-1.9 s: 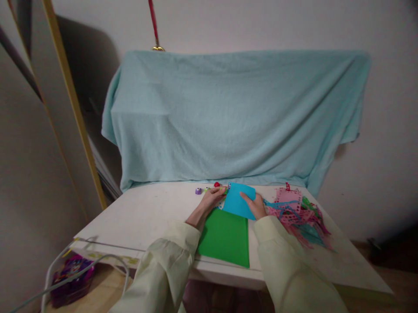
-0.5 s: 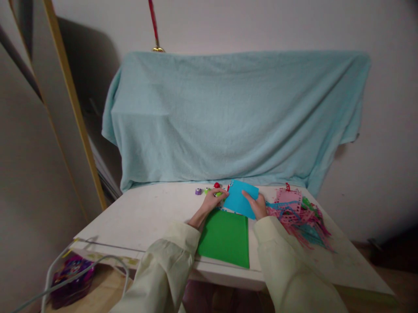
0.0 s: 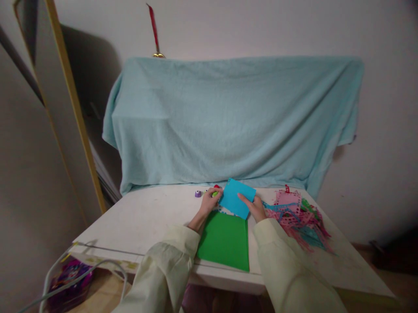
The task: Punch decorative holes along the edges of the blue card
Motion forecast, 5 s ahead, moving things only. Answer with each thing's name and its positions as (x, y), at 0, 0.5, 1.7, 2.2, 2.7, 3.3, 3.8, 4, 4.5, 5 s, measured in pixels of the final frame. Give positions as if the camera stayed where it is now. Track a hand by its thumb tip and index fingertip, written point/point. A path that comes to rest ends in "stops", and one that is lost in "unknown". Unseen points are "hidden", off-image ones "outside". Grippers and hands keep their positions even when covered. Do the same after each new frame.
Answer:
left hand: (222, 192)/(223, 192) (222, 191)/(222, 190) (221, 193)/(222, 192) (220, 193)/(222, 191) (220, 193)/(221, 191) (221, 193)/(221, 190) (213, 187)/(213, 187) (217, 187)/(218, 190) (224, 193)/(224, 194) (218, 188)/(219, 181)
right hand: (241, 197)/(240, 194) (239, 198)/(240, 199) (238, 200)/(240, 203) (237, 200)/(238, 204) (236, 200)/(237, 202) (235, 200)/(236, 201) (241, 197)/(242, 199) (240, 198)/(240, 199) (240, 197)/(241, 200) (240, 196)/(240, 196)

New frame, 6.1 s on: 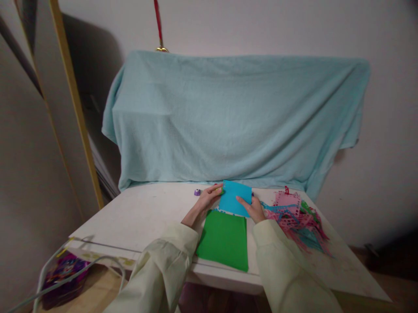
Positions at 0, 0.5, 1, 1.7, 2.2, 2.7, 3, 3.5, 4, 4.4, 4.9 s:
left hand: (222, 190)/(223, 185) (226, 198)/(223, 191) (225, 197)/(223, 190) (225, 195)/(223, 190) (226, 194)/(224, 191) (215, 184)/(219, 184) (220, 188)/(220, 185) (222, 190)/(223, 185) (222, 190)/(222, 186) (222, 190)/(222, 187) (226, 195)/(224, 188)

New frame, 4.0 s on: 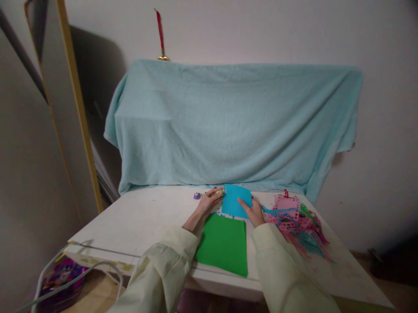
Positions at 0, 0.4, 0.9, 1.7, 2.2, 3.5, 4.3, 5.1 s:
green craft punch: (219, 193) (219, 193) (221, 195) (221, 196) (221, 197) (219, 198) (210, 200) (212, 196)

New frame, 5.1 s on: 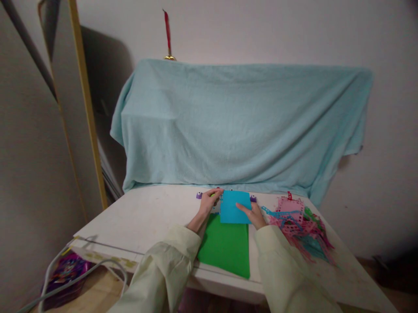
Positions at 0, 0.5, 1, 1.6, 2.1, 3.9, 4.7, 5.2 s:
blue card: (235, 207) (236, 207) (236, 206) (245, 199) (247, 200) (214, 179) stops
purple craft punch: hidden hidden hidden hidden hidden (242, 200) (243, 205) (252, 197)
left hand: (222, 191)/(223, 192) (222, 191)/(222, 192) (221, 191)/(222, 192) (221, 191)/(220, 193) (221, 191)/(222, 194) (209, 186)/(209, 192) stops
right hand: (238, 205)/(237, 201) (239, 204)/(238, 201) (239, 204)/(238, 201) (249, 198)/(247, 196) (251, 198)/(250, 196) unknown

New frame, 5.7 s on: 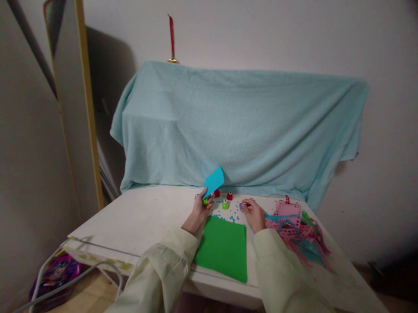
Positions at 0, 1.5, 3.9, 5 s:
blue card: (214, 182) (209, 177) (190, 180) (189, 177)
green craft punch: (206, 201) (201, 198) (192, 197) (191, 197)
stack of green and pink cards: (222, 247) (221, 245) hidden (228, 209)
left hand: (208, 189)/(207, 194) (202, 184)/(202, 192) (191, 186)/(191, 191) (191, 187)/(190, 190)
right hand: (243, 205)/(242, 202) (209, 282)/(214, 243) unknown

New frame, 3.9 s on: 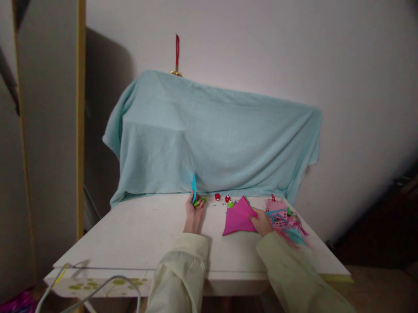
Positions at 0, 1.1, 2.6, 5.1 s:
stack of green and pink cards: hidden (230, 211) (270, 230) (248, 220)

